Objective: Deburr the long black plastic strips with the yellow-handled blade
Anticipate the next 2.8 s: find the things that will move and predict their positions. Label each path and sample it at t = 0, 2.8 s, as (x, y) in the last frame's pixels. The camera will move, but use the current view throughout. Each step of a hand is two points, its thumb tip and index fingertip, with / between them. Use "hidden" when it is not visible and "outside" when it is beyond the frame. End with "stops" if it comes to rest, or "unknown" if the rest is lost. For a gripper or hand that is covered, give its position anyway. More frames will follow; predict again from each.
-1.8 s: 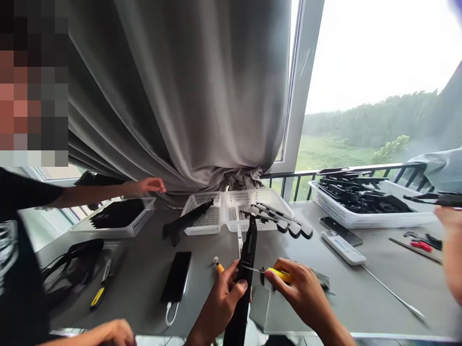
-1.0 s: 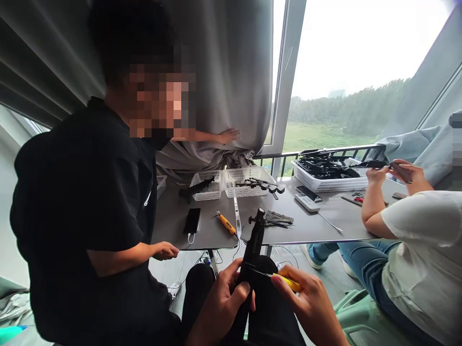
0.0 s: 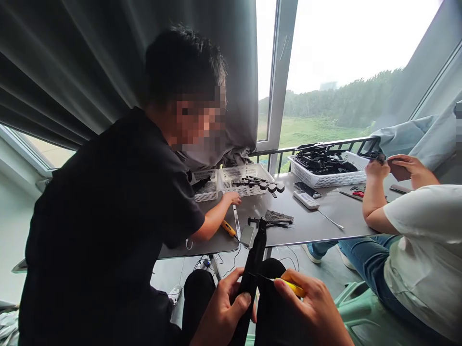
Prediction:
long black plastic strip: (250, 279) (231, 272)
yellow-handled blade: (289, 286) (284, 274)
left hand: (254, 292)/(259, 284) (224, 278)/(232, 276)
right hand: (270, 282)/(283, 301) (269, 266)/(278, 282)

